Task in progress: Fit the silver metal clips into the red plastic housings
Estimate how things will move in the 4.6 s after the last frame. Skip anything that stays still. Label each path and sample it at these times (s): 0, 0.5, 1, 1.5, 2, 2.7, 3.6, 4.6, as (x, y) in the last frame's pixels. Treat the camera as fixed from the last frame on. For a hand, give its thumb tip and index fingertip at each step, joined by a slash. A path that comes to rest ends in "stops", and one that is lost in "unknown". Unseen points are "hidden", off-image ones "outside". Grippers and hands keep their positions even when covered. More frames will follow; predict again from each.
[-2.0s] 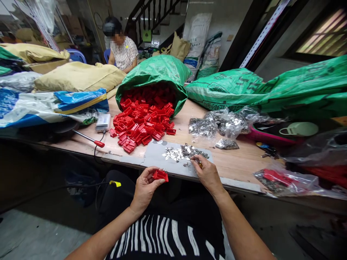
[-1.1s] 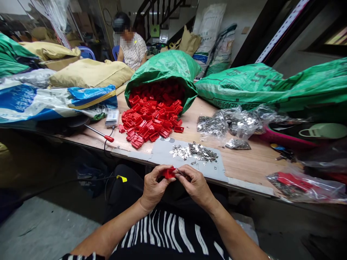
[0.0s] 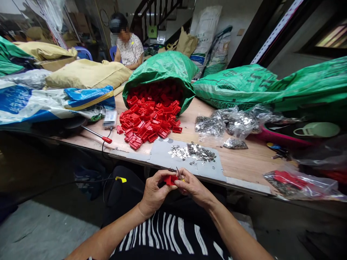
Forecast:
red plastic housing: (171, 180) (168, 178) (164, 172) (165, 173) (165, 171) (167, 172) (163, 162) (162, 163)
small yellow-handled screwdriver: (181, 176) (178, 177) (179, 173) (181, 170) (182, 167) (182, 167) (175, 167) (169, 168)
left hand: (176, 185)/(175, 174) (172, 184)/(167, 173) (165, 174)/(159, 166) (166, 174)/(161, 166) (170, 175)/(166, 166) (170, 176)/(165, 165) (165, 167)/(167, 158) (166, 168)/(167, 160)
right hand: (176, 180)/(179, 178) (173, 181)/(175, 180) (186, 160)/(187, 161) (188, 160)/(187, 161) (175, 168)/(174, 166) (177, 167)/(175, 167) (174, 167)/(170, 167) (171, 168)/(168, 167)

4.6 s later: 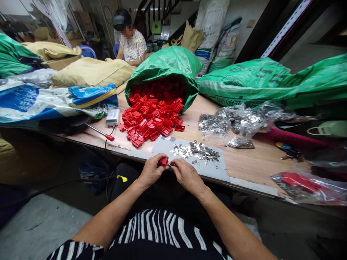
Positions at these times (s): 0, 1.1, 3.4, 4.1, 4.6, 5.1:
red plastic housing: (164, 161) (169, 171) hidden hidden hidden hidden
red plastic housing: hidden hidden (158, 134) (158, 136) (162, 142) (167, 164)
left hand: (168, 166)/(169, 159) (166, 165)/(168, 166) (160, 144)/(160, 133) (158, 144)/(160, 137) (163, 145)/(162, 143) (168, 165)/(169, 159)
right hand: (173, 167)/(170, 166) (176, 173)/(170, 167) unknown

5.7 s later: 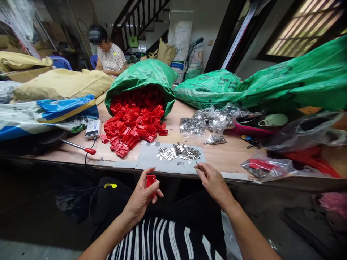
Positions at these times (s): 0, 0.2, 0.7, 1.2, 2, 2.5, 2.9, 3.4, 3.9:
red plastic housing: (151, 182) (158, 182) (160, 183) (161, 179) (161, 182) (162, 182) (164, 186) (162, 187) (150, 174)
small yellow-handled screwdriver: (200, 168) (197, 161) (196, 161) (177, 176) (173, 179) (180, 178) (176, 178) (175, 180) (169, 161)
left hand: (160, 180)/(156, 171) (158, 178)/(159, 170) (165, 186)/(155, 177) (165, 185)/(161, 172) (164, 186)/(165, 174) (165, 186)/(165, 176) (167, 189)/(168, 180) (168, 194)/(164, 182) (156, 178)/(151, 167)
right hand: (197, 169)/(195, 169) (195, 161)/(193, 158) (193, 160)/(192, 161) (171, 176)/(170, 178) (169, 180)/(166, 182) (171, 178)/(171, 176) (168, 180)/(173, 180) (168, 185)/(170, 182) (164, 162)/(162, 163)

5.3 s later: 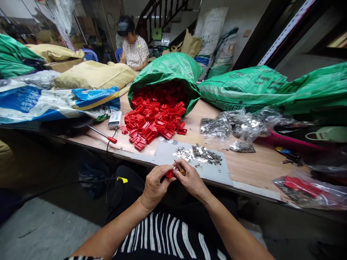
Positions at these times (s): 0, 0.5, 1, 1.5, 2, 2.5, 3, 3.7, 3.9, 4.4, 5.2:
red plastic housing: (170, 174) (170, 170) (170, 171) (171, 171) (166, 163) (167, 163) (168, 163) (168, 169) (168, 172) (170, 174) hidden
small yellow-handled screwdriver: (181, 170) (184, 169) (183, 174) (184, 174) (180, 167) (175, 168) (173, 168) (178, 172) hidden hidden hidden
left hand: (174, 178)/(174, 168) (174, 175)/(170, 162) (173, 174)/(169, 161) (174, 174)/(171, 160) (171, 168)/(171, 158) (171, 168)/(173, 158) (171, 167)/(172, 159) (168, 165)/(166, 168) (165, 164)/(168, 166) (167, 166)/(169, 169) (170, 179)/(167, 175)
right hand: (174, 169)/(173, 167) (178, 170)/(177, 170) (179, 177)/(176, 178) (179, 178)/(176, 172) (180, 169)/(175, 165) (178, 169)/(174, 168) (176, 169)/(173, 169) (177, 176)/(171, 163) (175, 177)/(169, 166) (177, 176)/(170, 171) (177, 155)/(173, 152)

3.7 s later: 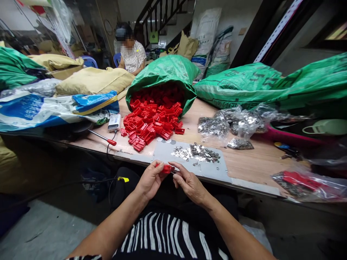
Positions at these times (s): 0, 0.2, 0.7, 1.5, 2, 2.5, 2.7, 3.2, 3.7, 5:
red plastic housing: hidden hidden hidden hidden hidden (161, 164) (164, 174) (169, 175) (166, 171) (169, 171)
small yellow-handled screwdriver: (176, 170) hidden hidden hidden hidden hidden hidden (200, 166) (203, 167) (189, 169)
small dark metal clip: hidden hidden hidden hidden hidden hidden hidden hidden (194, 163) (178, 170)
left hand: (165, 164)/(163, 167) (163, 163)/(165, 165) (165, 165)/(167, 168) (169, 178)/(166, 174) (166, 176)/(166, 175) (165, 174)/(161, 161) (166, 176)/(168, 170) (170, 176)/(168, 168) (170, 174)/(164, 166) (173, 175)/(171, 165)
right hand: (174, 174)/(169, 163) (172, 175)/(167, 165) (174, 175)/(167, 170) (174, 155)/(171, 152) (165, 142)/(162, 140) (163, 163)/(160, 164) (167, 174)/(163, 169) (197, 166)/(198, 167) (197, 165)/(196, 166) (181, 169)/(180, 171)

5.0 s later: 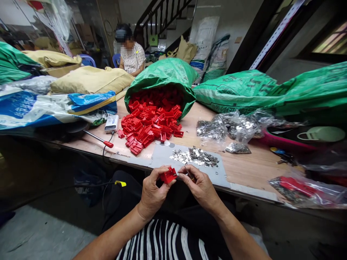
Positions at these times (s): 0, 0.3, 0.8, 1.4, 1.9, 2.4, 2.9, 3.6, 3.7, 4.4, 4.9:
red plastic housing: (169, 176) (168, 176) (169, 179) (170, 180) (170, 181) (172, 185) (174, 189) (166, 178) (167, 178) (168, 176) (169, 176)
small yellow-handled screwdriver: (189, 174) (188, 176) (187, 176) (187, 177) (188, 177) (185, 179) (187, 184) (189, 179) (189, 179) (190, 174) (183, 181)
left hand: (172, 180)/(170, 170) (172, 181)/(169, 170) (173, 183)/(173, 173) (172, 184)/(173, 174) (174, 185)/(173, 173) (176, 190)/(175, 179) (178, 196)/(175, 183) (170, 181)/(165, 173) (171, 182)/(166, 174) (170, 177)/(167, 162) (171, 177)/(170, 163)
right hand: (181, 174)/(179, 175) (178, 175)/(179, 177) (177, 175)/(179, 180) (178, 178)/(180, 182) (176, 176)/(180, 179) (174, 181)/(179, 181) (181, 190)/(183, 186) (187, 164)/(189, 165) (188, 163)/(190, 165) (183, 173)/(179, 172) (178, 182)/(175, 185)

